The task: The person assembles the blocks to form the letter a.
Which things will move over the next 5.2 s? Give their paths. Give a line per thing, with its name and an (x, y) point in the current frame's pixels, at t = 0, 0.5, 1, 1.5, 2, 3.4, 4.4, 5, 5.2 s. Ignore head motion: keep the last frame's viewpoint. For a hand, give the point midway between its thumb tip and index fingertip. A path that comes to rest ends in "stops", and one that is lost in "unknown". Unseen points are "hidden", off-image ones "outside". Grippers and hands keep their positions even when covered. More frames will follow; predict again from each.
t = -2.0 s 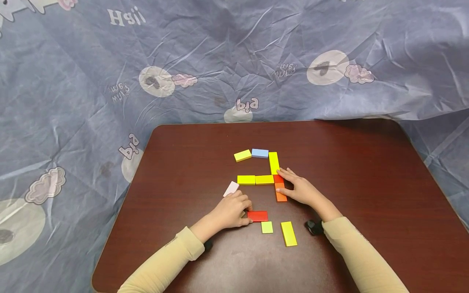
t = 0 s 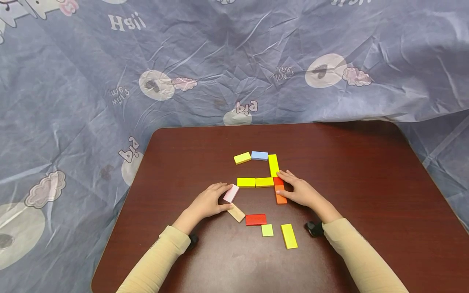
small light green square block: (267, 230) (267, 230) (267, 230) (267, 230) (267, 230) (274, 225) (271, 210) stops
right hand: (283, 183) (277, 177) (254, 183) (254, 183) (263, 181) (278, 227) (275, 212) (285, 219) (289, 229)

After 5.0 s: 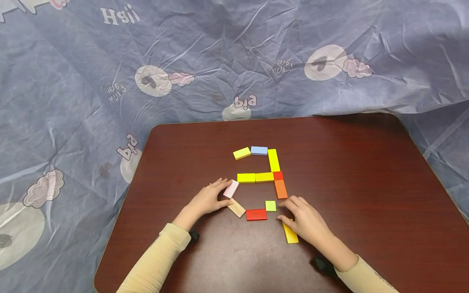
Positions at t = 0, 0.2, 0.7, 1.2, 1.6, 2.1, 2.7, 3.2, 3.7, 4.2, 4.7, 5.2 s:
long yellow rectangular block: (290, 233) (290, 233) (291, 231) (289, 215) (287, 210) (286, 209) (286, 208) (281, 209) stops
right hand: (285, 214) (289, 224) (294, 232) (294, 218) (291, 213) (291, 211) (288, 210) (274, 209) stops

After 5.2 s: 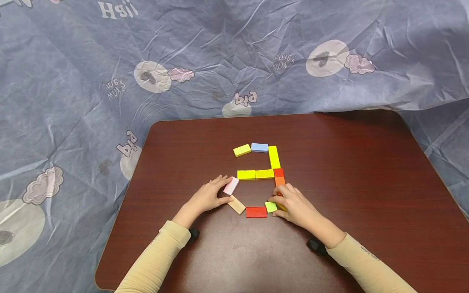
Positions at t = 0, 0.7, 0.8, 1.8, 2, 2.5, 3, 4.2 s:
right hand: (276, 209) (276, 210) (276, 209) (295, 213) (295, 212) (295, 212) (292, 181) (282, 168)

